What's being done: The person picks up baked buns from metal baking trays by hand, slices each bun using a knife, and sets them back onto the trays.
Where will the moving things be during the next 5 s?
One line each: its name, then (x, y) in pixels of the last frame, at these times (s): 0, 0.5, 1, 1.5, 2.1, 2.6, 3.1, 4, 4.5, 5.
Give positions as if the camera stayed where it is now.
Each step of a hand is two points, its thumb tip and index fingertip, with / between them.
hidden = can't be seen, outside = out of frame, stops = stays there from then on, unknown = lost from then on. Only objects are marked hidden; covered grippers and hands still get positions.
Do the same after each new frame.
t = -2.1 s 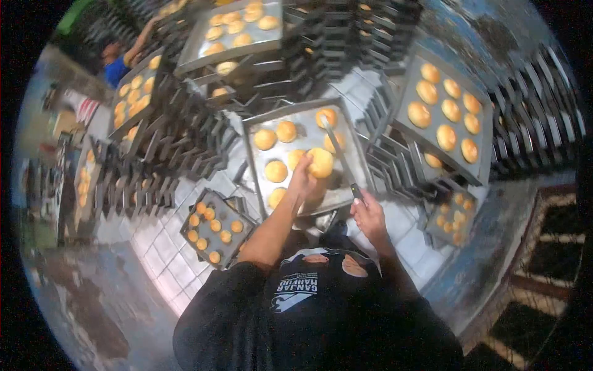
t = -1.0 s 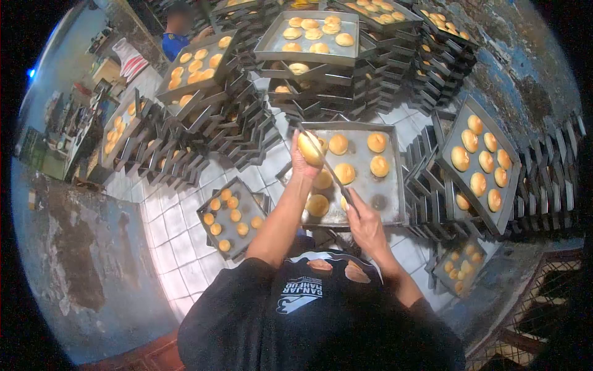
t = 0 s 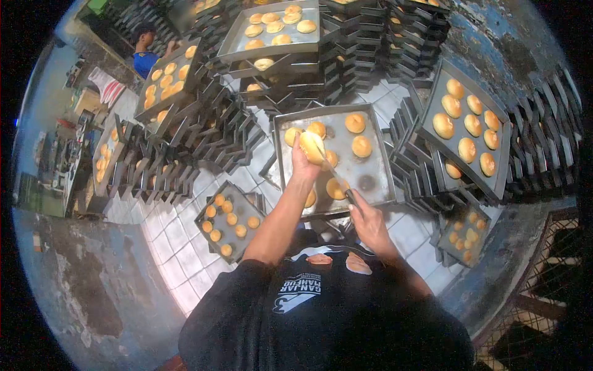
long knife with black handle: (334, 173) (355, 178) (372, 169) (404, 237) (393, 213) (326, 159) (314, 177) (325, 170) (334, 178) (342, 187)
round golden bun: (312, 147) (334, 151) (366, 171) (372, 181) stops
round golden bun: (336, 188) (336, 188) (336, 188) (336, 188) (350, 198) (298, 152) (283, 141) (301, 151) (307, 152) (321, 158)
left hand: (296, 133)/(309, 132) (321, 145)/(334, 141) (353, 151)/(369, 158) (358, 161)/(361, 166) (354, 202)/(348, 188) (275, 140)/(295, 138) (257, 131)/(275, 130) (281, 135)/(300, 133) (288, 137)/(307, 137) (300, 147)/(323, 145)
right hand: (351, 204)/(352, 186) (365, 204)/(366, 191) (377, 192)/(378, 182) (402, 269)/(404, 258) (397, 238)/(396, 231) (348, 202)/(350, 185) (337, 211)/(337, 192) (346, 205)/(347, 188) (353, 211)/(353, 195) (354, 212)/(354, 198)

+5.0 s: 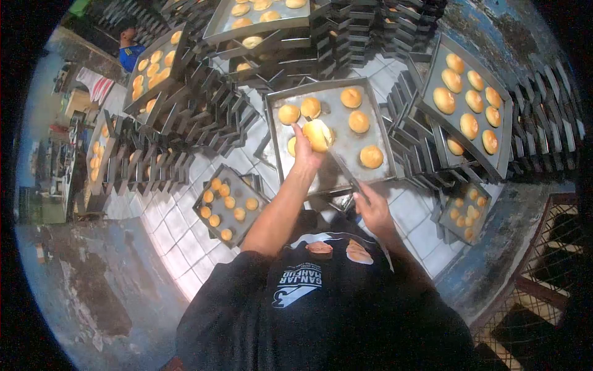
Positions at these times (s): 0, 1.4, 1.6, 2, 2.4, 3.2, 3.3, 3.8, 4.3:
long knife with black handle: (341, 165) (361, 183) (392, 199) (364, 162) (273, 171) (249, 193) (250, 196) (281, 182) (390, 187)
square metal baking tray: (328, 137) (328, 137) (328, 137) (329, 137) (273, 180) (229, 209) (229, 206) stops
round golden bun: (371, 157) (371, 157) (371, 157) (372, 156) (316, 186) (242, 184) (241, 183) (243, 226) (243, 226)
round golden bun: (317, 135) (336, 153) (345, 164) (343, 165) (291, 205) (245, 203) (244, 202) (229, 225) (229, 225)
round golden bun: hidden hidden hidden hidden hidden hidden hidden (306, 171) (352, 189)
left hand: (294, 125)/(318, 121) (319, 144)/(332, 146) (320, 148)/(315, 151) (283, 177)/(288, 188) (248, 239)/(245, 233) (243, 241)/(249, 243) (242, 240)/(246, 242) (268, 188)/(269, 185) (351, 192)/(341, 178)
right hand: (354, 191)/(354, 176) (377, 211)/(375, 202) (403, 232)/(403, 223) (381, 192)/(378, 187) (292, 197)/(294, 195) (253, 204)/(259, 203) (255, 206)/(260, 207) (298, 219)/(299, 215) (402, 228)/(398, 227)

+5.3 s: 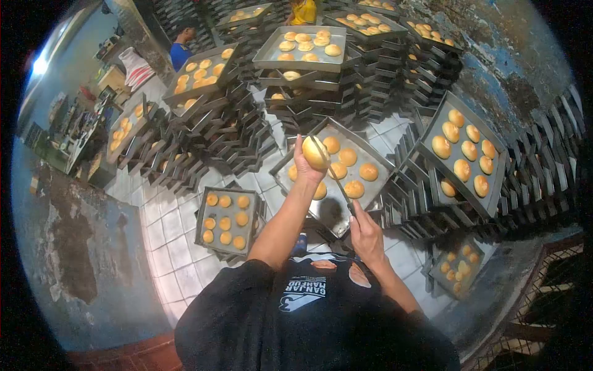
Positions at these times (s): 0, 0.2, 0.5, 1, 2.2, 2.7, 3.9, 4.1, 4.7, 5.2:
long knife with black handle: (336, 179) (334, 172) (334, 171) (352, 177) (350, 175) (345, 179) (359, 206) (345, 180) (328, 182) (332, 178)
round golden bun: (315, 152) (319, 157) (316, 153) (331, 157) (347, 178) (348, 187) (342, 217) stops
round golden bun: (319, 190) (319, 190) (319, 190) (319, 190) (319, 190) (319, 190) (330, 194) (317, 172) (308, 156) (323, 166)
left hand: (297, 135)/(312, 139) (304, 135)/(321, 143) (301, 133)/(319, 141) (315, 135)/(332, 142) (328, 164)/(349, 165) (330, 176)/(349, 179) (328, 185)/(327, 182) (301, 159)/(315, 159) (289, 139)/(305, 144) (307, 145)/(321, 152)
right hand: (354, 219)/(357, 202) (348, 213)/(353, 196) (348, 211)/(353, 192) (366, 214)/(369, 199) (359, 206)/(362, 195) (350, 210)/(352, 205) (363, 238)/(363, 236) (352, 216)/(354, 208) (345, 217)/(347, 200) (345, 213)/(350, 196)

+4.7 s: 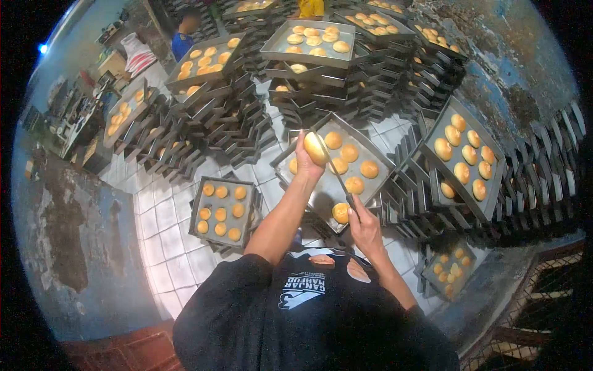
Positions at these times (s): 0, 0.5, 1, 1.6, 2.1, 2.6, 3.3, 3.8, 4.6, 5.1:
long knife with black handle: (337, 174) (342, 171) (345, 170) (344, 175) (342, 173) (332, 178) (354, 234) (340, 184) (329, 147) (333, 149)
round golden bun: (315, 148) (329, 159) (339, 168) (334, 163) (333, 162) (332, 180) (323, 197) stops
round golden bun: (294, 166) (294, 166) (294, 166) (294, 166) (294, 166) (294, 166) (301, 165) (309, 166) (322, 152) (329, 160)
left hand: (298, 130)/(314, 136) (317, 137)/(330, 145) (324, 144)/(338, 151) (318, 149)/(335, 149) (317, 153)/(334, 151) (318, 168)/(332, 171) (304, 157)/(294, 154) (300, 151)/(307, 153) (301, 130)/(316, 134) (314, 134)/(324, 141)
right hand: (353, 211)/(355, 194) (353, 206)/(358, 190) (353, 204)/(358, 191) (354, 202)/(358, 190) (354, 203)/(356, 193) (339, 202)/(338, 200) (355, 254)/(354, 255) (347, 211)/(346, 206) (349, 186)/(350, 169) (352, 186)/(354, 172)

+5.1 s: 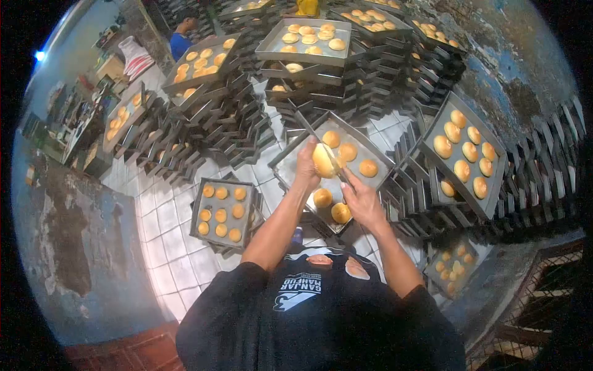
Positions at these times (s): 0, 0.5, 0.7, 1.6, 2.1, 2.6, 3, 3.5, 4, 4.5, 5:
long knife with black handle: (326, 151) (324, 166) (326, 178) (322, 186) (306, 183) (345, 222) (351, 208) (329, 165) (332, 174) (320, 143) (324, 152)
round golden bun: (324, 160) (313, 158) (306, 157) (306, 167) (300, 169) (290, 170) stops
round golden bun: (315, 150) (315, 150) (315, 150) (315, 150) (315, 150) (315, 150) (323, 166) (306, 146) (304, 144) (319, 152) (321, 154)
left hand: (308, 136)/(319, 142) (296, 137)/(310, 141) (285, 140)/(304, 144) (287, 155)/(309, 155) (285, 159)/(299, 162) (311, 142)/(303, 141) (327, 163)/(317, 157) (288, 134)/(303, 135) (285, 127)/(301, 128) (302, 131)/(318, 136) (300, 130)/(316, 137)
right hand: (346, 188)/(349, 173) (342, 196)/(343, 181) (343, 208)/(345, 193) (335, 206)/(335, 197) (317, 203)/(316, 199) (348, 246)/(350, 243) (355, 236)/(357, 229) (347, 200)/(348, 187) (353, 207)/(352, 192) (345, 190)/(346, 174) (343, 190)/(346, 176)

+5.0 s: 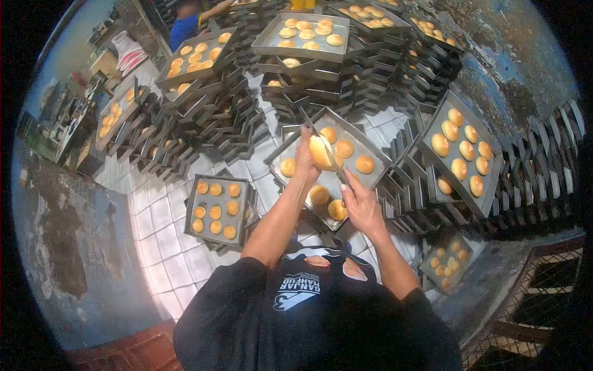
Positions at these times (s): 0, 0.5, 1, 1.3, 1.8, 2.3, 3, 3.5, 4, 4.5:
long knife with black handle: (326, 151) (330, 169) (331, 177) (328, 163) (322, 159) (311, 157) (352, 211) (368, 182) (336, 159) (337, 140)
round golden bun: (321, 152) (312, 152) (307, 150) (324, 161) (319, 161) (314, 161) (308, 153) (308, 153) hidden hidden
round golden bun: (337, 162) (337, 162) (337, 162) (337, 162) (337, 162) (337, 162) (337, 162) (338, 166) (309, 137) (325, 145)
left hand: (300, 127)/(316, 135) (292, 131)/(308, 136) (288, 135)/(306, 137) (301, 147)/(322, 147) (300, 155)/(317, 152) (300, 158)/(314, 158) (339, 151)/(331, 150) (341, 160)/(336, 157) (290, 121)/(305, 123) (309, 122)/(319, 125)
right hand: (346, 190)/(348, 175) (348, 202)/(349, 188) (348, 207)/(348, 195) (342, 190)/(344, 179) (337, 187)/(338, 177) (319, 181)/(318, 173) (355, 235)/(354, 234) (373, 213)/(371, 210) (355, 196)/(355, 181) (355, 183)/(355, 171)

